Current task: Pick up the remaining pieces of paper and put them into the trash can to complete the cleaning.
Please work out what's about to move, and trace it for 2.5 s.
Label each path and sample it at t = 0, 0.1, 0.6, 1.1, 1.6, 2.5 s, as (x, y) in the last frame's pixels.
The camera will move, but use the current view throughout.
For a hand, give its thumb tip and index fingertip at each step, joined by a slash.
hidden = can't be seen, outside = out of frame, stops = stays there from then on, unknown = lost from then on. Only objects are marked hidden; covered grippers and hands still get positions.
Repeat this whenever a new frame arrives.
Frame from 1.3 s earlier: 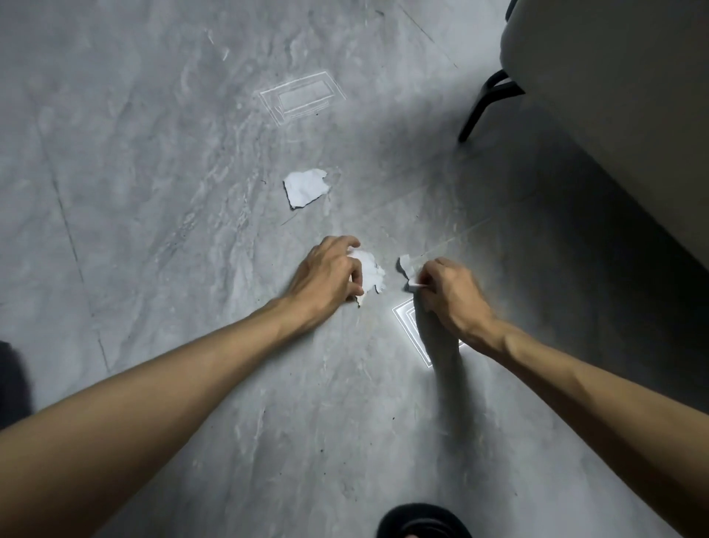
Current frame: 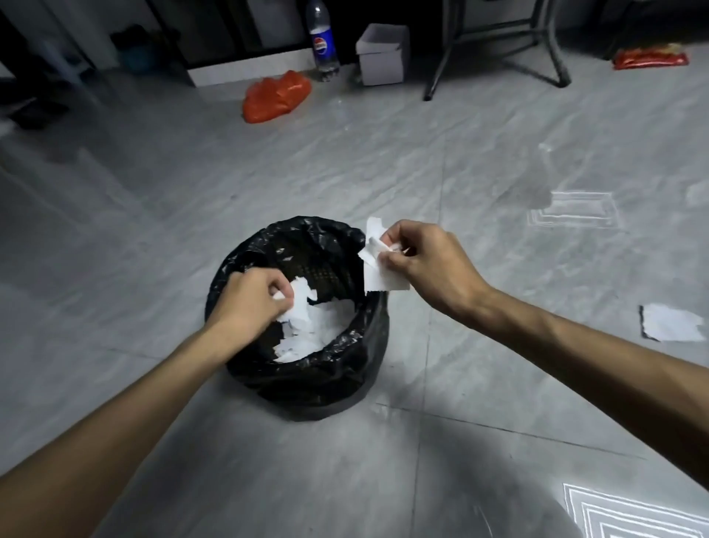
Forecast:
jagged white paper scrap: (295, 303) (293, 323) hidden hidden hidden hidden
folded white paper scrap: (380, 260) (338, 260) hidden hidden hidden hidden
squarish white paper scrap: (671, 323) (671, 323) (671, 323) (656, 315) (578, 338) (307, 293)
left hand: (289, 304)/(292, 300) (282, 317)/(288, 307) (400, 259)/(411, 248) (532, 330)/(530, 321) (521, 346)/(516, 337) (263, 283)/(265, 284)
right hand: (381, 253)/(380, 254) (337, 261)/(332, 252) (477, 287)/(467, 287) (648, 331)/(658, 306) (581, 340)/(584, 340) (319, 274)/(313, 267)

